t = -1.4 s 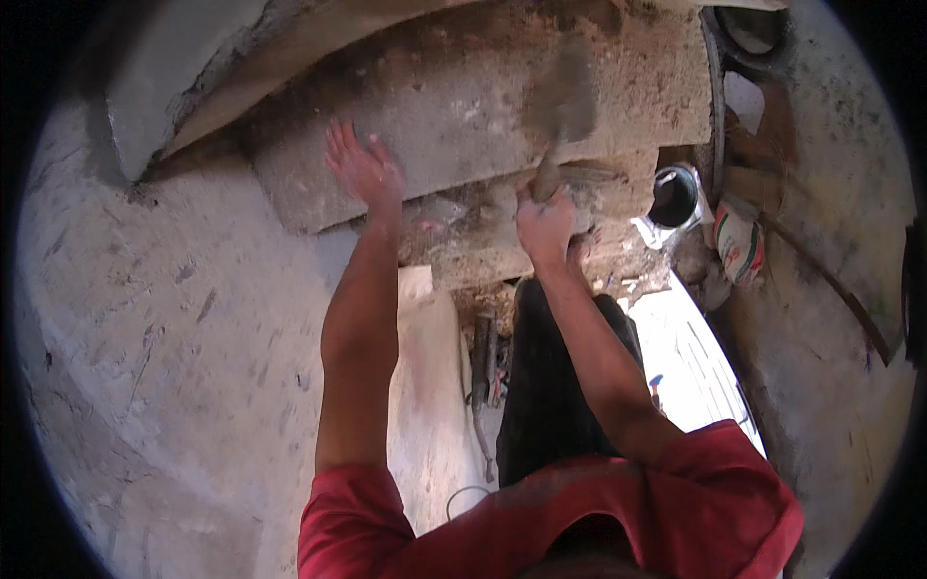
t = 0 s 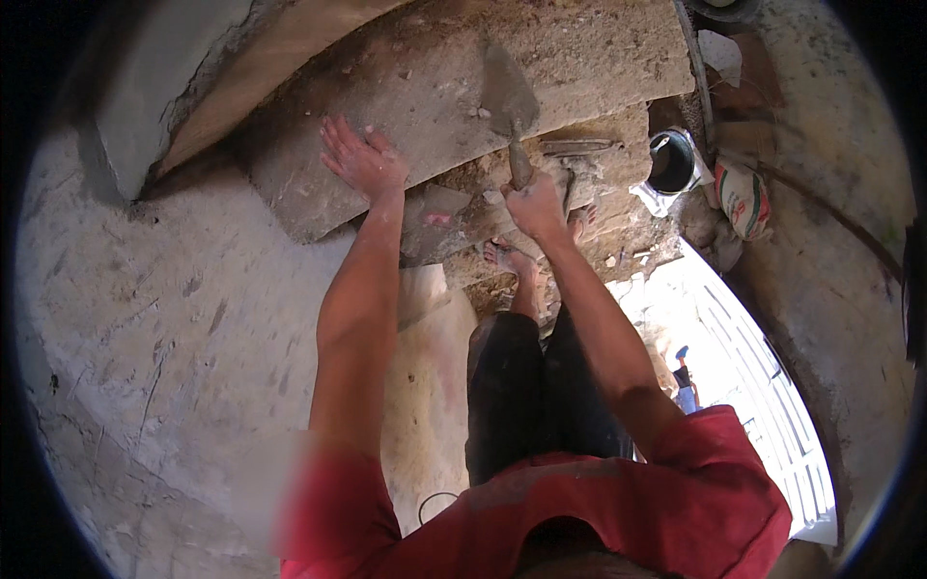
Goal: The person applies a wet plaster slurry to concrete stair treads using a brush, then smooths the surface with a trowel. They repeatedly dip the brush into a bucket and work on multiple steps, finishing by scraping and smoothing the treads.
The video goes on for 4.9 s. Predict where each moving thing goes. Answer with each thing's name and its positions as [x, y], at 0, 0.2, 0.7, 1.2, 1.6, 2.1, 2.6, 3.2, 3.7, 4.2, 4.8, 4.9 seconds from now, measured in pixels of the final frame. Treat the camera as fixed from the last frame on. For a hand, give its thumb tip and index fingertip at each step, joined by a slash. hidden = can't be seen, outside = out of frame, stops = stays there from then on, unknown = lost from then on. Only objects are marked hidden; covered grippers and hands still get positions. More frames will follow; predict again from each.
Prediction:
metal trowel with wooden handle: [510, 107] [548, 98] [493, 130] [518, 144] [556, 129] [668, 110] [657, 75] [566, 45] [475, 75] [444, 97] [513, 57] [458, 69]
right hand: [511, 181]/[525, 175] [523, 189]/[529, 180] [512, 206]/[515, 201] [551, 208]/[561, 202] [572, 191]/[586, 183] [637, 159]/[648, 176] [610, 145]/[611, 141] [559, 120]/[572, 124] [492, 136]/[509, 135] [477, 159]/[495, 153] [461, 141]/[473, 138] [445, 152]/[460, 151]

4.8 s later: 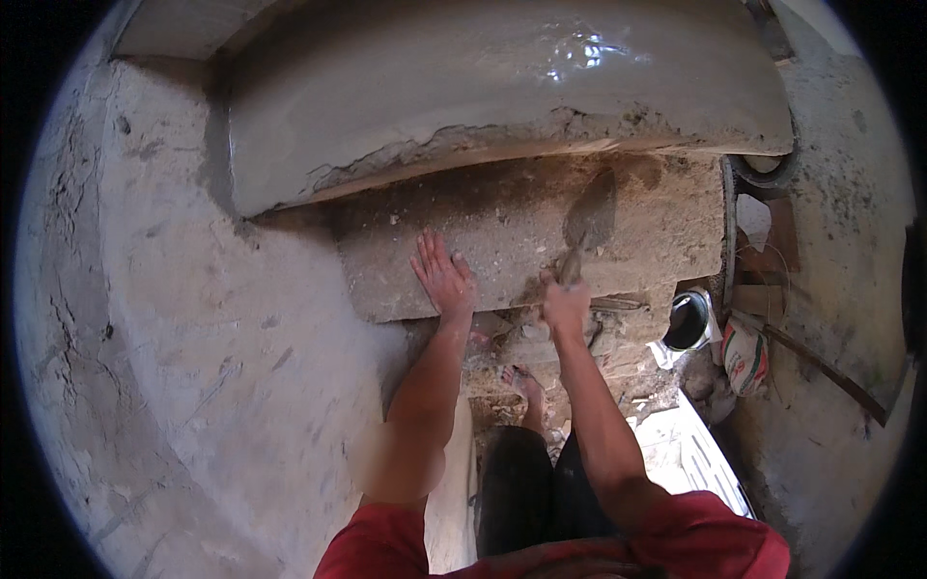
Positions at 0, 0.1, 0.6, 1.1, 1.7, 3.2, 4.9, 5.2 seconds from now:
metal trowel with wooden handle: [587, 226] [542, 222] [485, 236] [475, 255] [532, 268] [488, 177] [388, 214] [397, 239]
left hand: [457, 253]/[437, 232] [457, 254]/[437, 233] [453, 255]/[430, 235] [454, 256]/[428, 237] [455, 255]/[429, 234] [465, 251]/[435, 233] [408, 263]/[377, 279] unknown
right hand: [527, 287]/[535, 285] [511, 292]/[521, 292] [499, 299]/[506, 299] [493, 310]/[509, 298] [550, 338]/[557, 329] [556, 217]/[559, 206] [469, 229]/[466, 205] [469, 233]/[469, 211]

